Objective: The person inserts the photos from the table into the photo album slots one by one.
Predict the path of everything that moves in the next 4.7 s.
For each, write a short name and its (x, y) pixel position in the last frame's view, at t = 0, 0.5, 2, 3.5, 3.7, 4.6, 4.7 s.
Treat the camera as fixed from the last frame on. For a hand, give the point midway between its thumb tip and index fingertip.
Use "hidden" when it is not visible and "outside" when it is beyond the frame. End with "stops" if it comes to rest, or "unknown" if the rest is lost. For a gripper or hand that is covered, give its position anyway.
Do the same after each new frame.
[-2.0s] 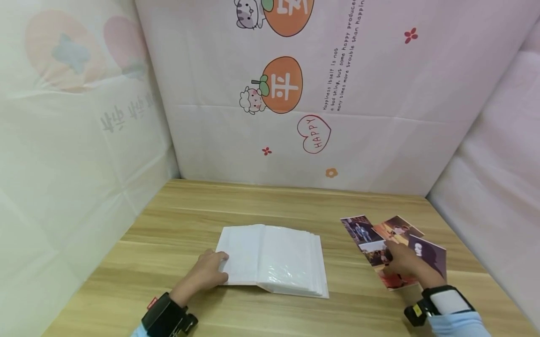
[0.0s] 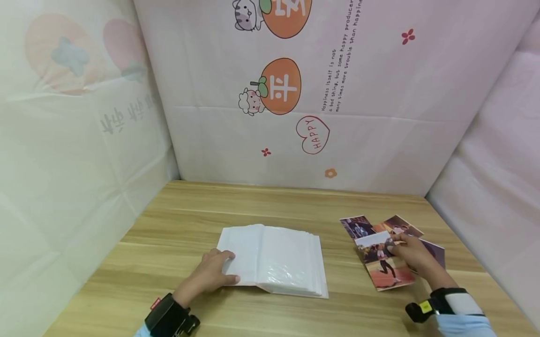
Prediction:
photo of a runner on an orange track: (384, 261) (364, 239) (296, 207) (273, 204) stops
right hand: (395, 244) (379, 225) (314, 207) (289, 206) stops

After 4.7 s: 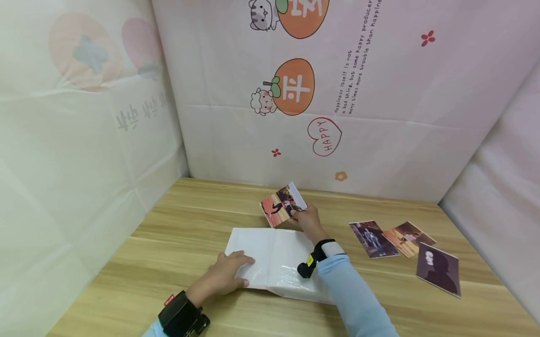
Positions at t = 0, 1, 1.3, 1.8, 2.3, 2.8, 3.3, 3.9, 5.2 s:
photo of a runner on an orange track: (283, 205) (278, 207) (274, 207) (265, 210) (264, 215) (262, 219) (260, 227) (258, 232) (252, 250)
right hand: (300, 208) (296, 209) (295, 203) (285, 201) (282, 204) (280, 208) (278, 215) (275, 219) (270, 232)

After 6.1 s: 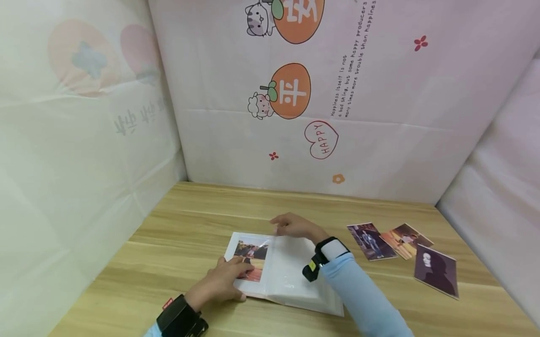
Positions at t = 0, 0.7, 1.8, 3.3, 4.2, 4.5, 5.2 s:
left hand: (255, 284) (258, 284) (259, 284) (291, 299) stops
right hand: (278, 227) (306, 249) (322, 271) (326, 267) (416, 247) (433, 261) (446, 267)

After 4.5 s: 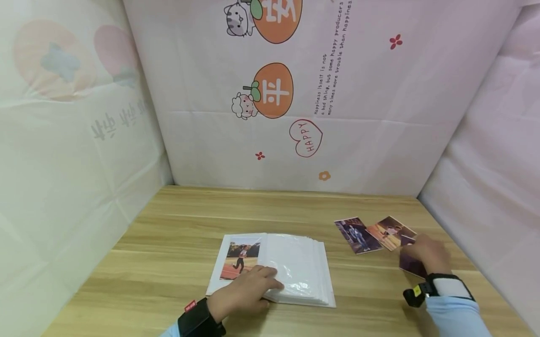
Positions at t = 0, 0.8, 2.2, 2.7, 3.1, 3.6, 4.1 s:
dark purple silhouette photo: (414, 261) (417, 258) hidden (394, 230) (367, 220) (335, 214) (314, 215)
right hand: (415, 251) (428, 256) unknown

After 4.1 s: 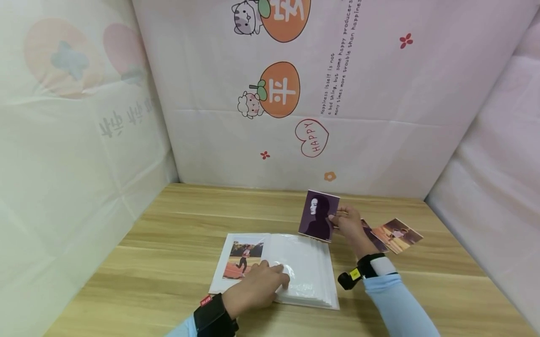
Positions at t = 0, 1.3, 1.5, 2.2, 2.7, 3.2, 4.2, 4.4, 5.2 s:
dark purple silhouette photo: (319, 216) (294, 209) (293, 209) (293, 209) (292, 209) (296, 211) (293, 213) (294, 214) (298, 218)
right hand: (337, 214) (311, 213) (309, 212) (308, 213) (308, 213) (312, 212) (310, 215) (310, 216) (318, 209)

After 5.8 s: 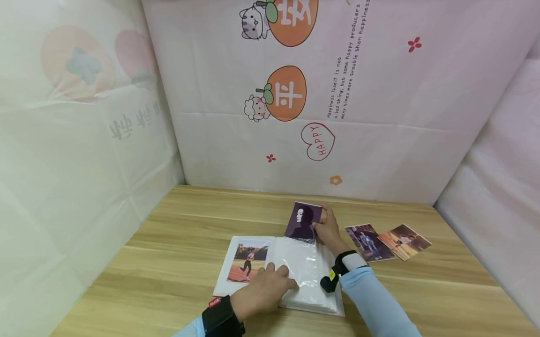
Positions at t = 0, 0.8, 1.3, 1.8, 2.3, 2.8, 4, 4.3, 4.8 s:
dark purple silhouette photo: (304, 223) (300, 222) (300, 225) (300, 225) (299, 230) (299, 236) (295, 250) (294, 252) (294, 257)
right hand: (323, 214) (321, 214) (319, 214) (318, 214) (315, 218) (313, 226) (309, 233) stops

